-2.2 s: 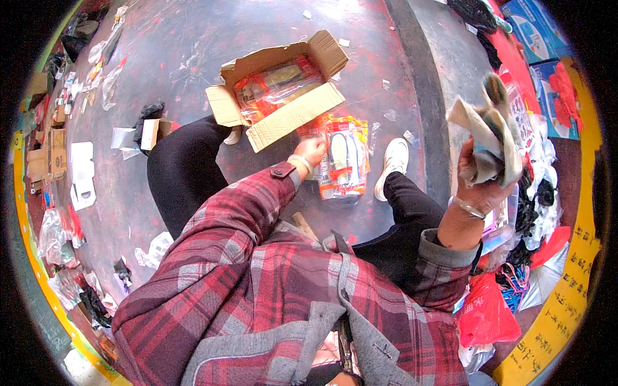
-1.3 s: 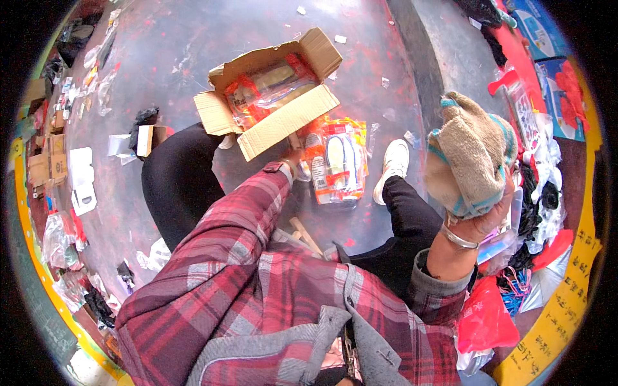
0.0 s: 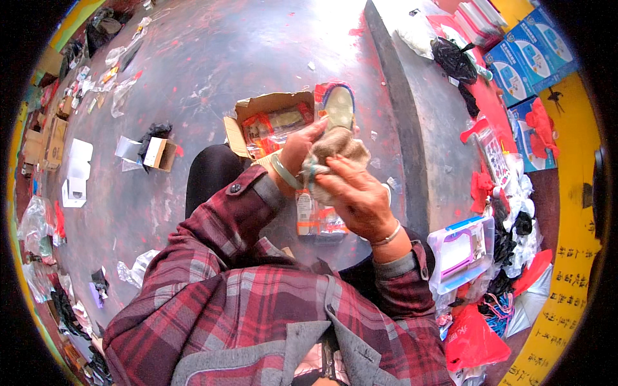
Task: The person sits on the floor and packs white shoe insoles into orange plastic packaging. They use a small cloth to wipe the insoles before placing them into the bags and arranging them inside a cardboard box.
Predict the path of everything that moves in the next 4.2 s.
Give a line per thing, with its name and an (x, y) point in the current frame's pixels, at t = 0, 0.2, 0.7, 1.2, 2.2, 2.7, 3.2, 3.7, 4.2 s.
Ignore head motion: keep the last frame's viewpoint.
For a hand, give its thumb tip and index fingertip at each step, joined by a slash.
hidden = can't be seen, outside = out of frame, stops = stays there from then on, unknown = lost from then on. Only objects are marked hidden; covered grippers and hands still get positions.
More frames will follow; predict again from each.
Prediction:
beige cloth with blue stripes: (336, 159) (337, 157) (359, 142) (402, 154) (368, 155) (367, 154) (334, 166) (391, 149) (375, 155)
olive insoles in clear bag: (337, 121) (349, 133) (344, 182) (346, 161) (333, 131) (322, 129) (346, 152) (348, 177) (261, 111)
left hand: (325, 118)/(353, 126) (335, 133)/(361, 143) (343, 150)/(366, 158) (334, 136)/(362, 150) (310, 109)/(349, 116) (312, 114)/(339, 116) (343, 160)/(356, 145) (344, 160)/(362, 161) (259, 123)/(264, 106)
right hand: (339, 189)/(329, 174) (338, 181)/(329, 169) (367, 159)/(362, 139) (409, 141)/(407, 134) (344, 180)/(337, 165) (380, 166)/(388, 140) (344, 164)/(344, 140) (400, 143)/(406, 127) (389, 147)/(392, 131)

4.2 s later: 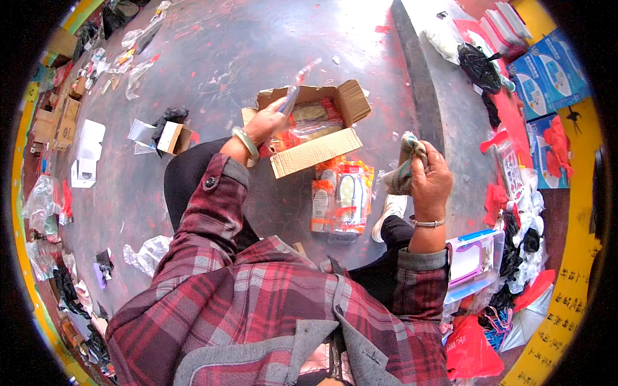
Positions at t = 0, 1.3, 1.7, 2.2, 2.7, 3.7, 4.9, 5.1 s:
beige cloth with blue stripes: (404, 164) (378, 171) (379, 172) (452, 179) (457, 199) (444, 174) (418, 131) (436, 145)
olive insoles in clear bag: (288, 104) (316, 107) (309, 120) stops
olive insoles in clear bag: (348, 195) (348, 195) (348, 195) (348, 195) (342, 193) (380, 141) (380, 179) (379, 170)
left hand: (285, 116)/(291, 99) (321, 119)/(333, 111) (317, 129)/(325, 117) (359, 163)/(358, 161) (345, 210)/(332, 196) (361, 108)/(394, 129) (380, 159)/(399, 173) (373, 147)/(392, 162)
right hand: (419, 158)/(423, 142) (387, 177)/(388, 156) (390, 180)/(390, 159) (479, 180)/(470, 167) (486, 200)/(475, 183) (477, 180)/(463, 160) (420, 148)/(429, 129) (440, 144)/(451, 132)

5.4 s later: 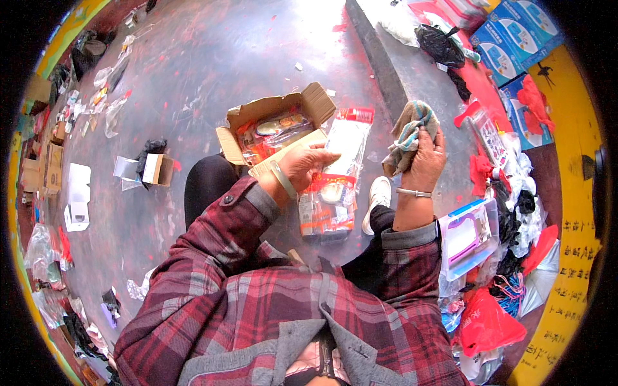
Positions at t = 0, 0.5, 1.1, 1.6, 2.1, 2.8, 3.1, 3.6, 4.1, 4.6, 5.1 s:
beige cloth with blue stripes: (409, 135) (378, 119) (325, 153) (401, 128) (382, 139) (373, 145) (367, 146) (371, 145) (385, 150) (423, 168) (430, 173)
olive insoles in clear bag: (341, 154) (337, 162) (336, 157) (319, 153) (250, 126) (253, 130) (249, 134) (249, 132) (249, 140) stops
left hand: (338, 150)/(346, 144) (334, 141)/(350, 141) (316, 125)/(347, 135) (313, 139)/(335, 130) (259, 122)/(246, 108) (264, 134)/(253, 132) (260, 140)/(243, 137) (264, 137)/(257, 137) (278, 127)/(272, 130) (332, 207)/(345, 199) (328, 206)/(340, 197)
right hand: (420, 128)/(425, 116) (382, 128)/(386, 107) (338, 160)/(328, 152) (407, 132)/(406, 112) (390, 137)/(389, 116) (379, 146)/(379, 125) (374, 147)/(372, 124) (379, 145)/(376, 124) (395, 147)/(395, 129) (441, 163)/(440, 151) (449, 170)/(446, 157)

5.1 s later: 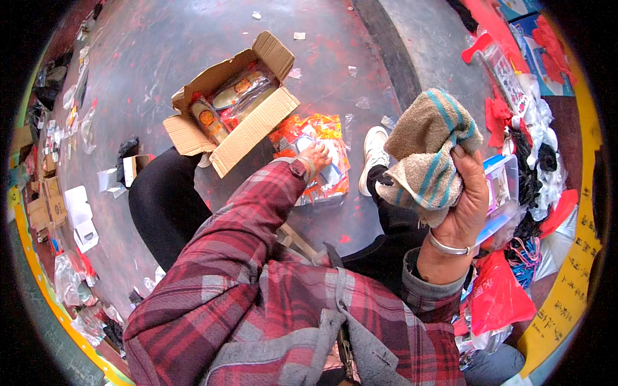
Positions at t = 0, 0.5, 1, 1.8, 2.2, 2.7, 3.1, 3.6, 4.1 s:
beige cloth with blue stripes: (431, 154) (440, 137) (381, 91) (241, 184) (286, 270) (356, 98) (265, 127) (264, 213) (256, 207)
white blue-edged insoles in clear bag: (326, 161) (328, 130) (296, 151) (253, 108) (278, 136) (292, 154) (276, 151) (204, 91) (221, 80)
left hand: (318, 168)/(330, 156) (324, 131)/(340, 127) (278, 120)/(324, 133) (233, 87)/(272, 81) (269, 102)/(287, 94) (288, 122)/(313, 108) (263, 103)/(286, 87) (189, 76)/(195, 60) (215, 89)/(214, 74)
right hand: (462, 153)/(458, 128) (473, 136)/(468, 119) (386, 80)/(394, 55) (261, 195)/(239, 181) (333, 271)/(292, 253) (361, 92)/(362, 62) (287, 150)/(266, 131) (298, 224)/(266, 210) (284, 218)/(258, 203)

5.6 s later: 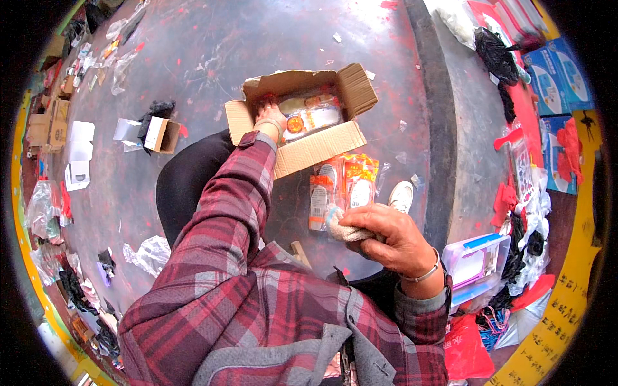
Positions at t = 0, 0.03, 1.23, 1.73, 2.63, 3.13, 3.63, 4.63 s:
beige cloth with blue stripes: (346, 227) (345, 226) (465, 219) (474, 239) (466, 222) (441, 183) (355, 173) (453, 193)
white insoles in orange bag: (360, 188) (360, 188) (360, 188) (360, 188) (391, 196) (375, 230) (360, 197) (369, 211)
left hand: (276, 114)/(270, 99) (276, 114)/(270, 100) (358, 177)/(361, 174) (342, 213)/(360, 209) (373, 202)/(381, 189) (370, 169)/(394, 182) (347, 145)/(375, 150) (369, 168)/(380, 151)
right hand: (362, 244)/(347, 222) (362, 244)/(347, 222) (494, 222)/(493, 208) (501, 245)/(499, 227) (495, 222)/(494, 210) (455, 180)/(463, 161) (365, 188)/(358, 165) (482, 207)/(481, 175)

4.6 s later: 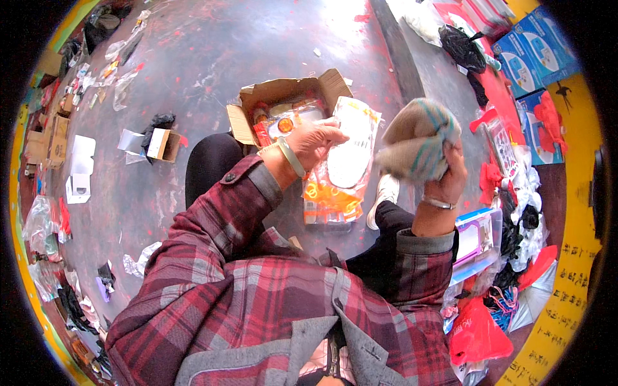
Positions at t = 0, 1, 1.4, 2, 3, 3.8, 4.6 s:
beige cloth with blue stripes: (418, 141) (327, 175) (321, 183) (319, 184) (420, 154) (424, 166) (425, 156)
white insoles in orange bag: (348, 154) (258, 94) (292, 98) (293, 105) (286, 105) stops
white insoles in orange bag: (312, 199) (312, 199) (312, 199) (312, 199) (312, 199) (318, 196) (356, 179)
left hand: (346, 134)/(355, 124) (250, 84)/(250, 74) (291, 100)/(297, 93) (282, 114)/(282, 111) (332, 169)/(330, 168) (318, 199)/(313, 198) (355, 162)/(372, 158)
right hand: (446, 146)/(439, 122) (341, 185)/(330, 172) (336, 193)/(324, 178) (336, 194)/(322, 178) (447, 152)/(445, 140) (454, 164)/(448, 149) (449, 156)/(439, 136)

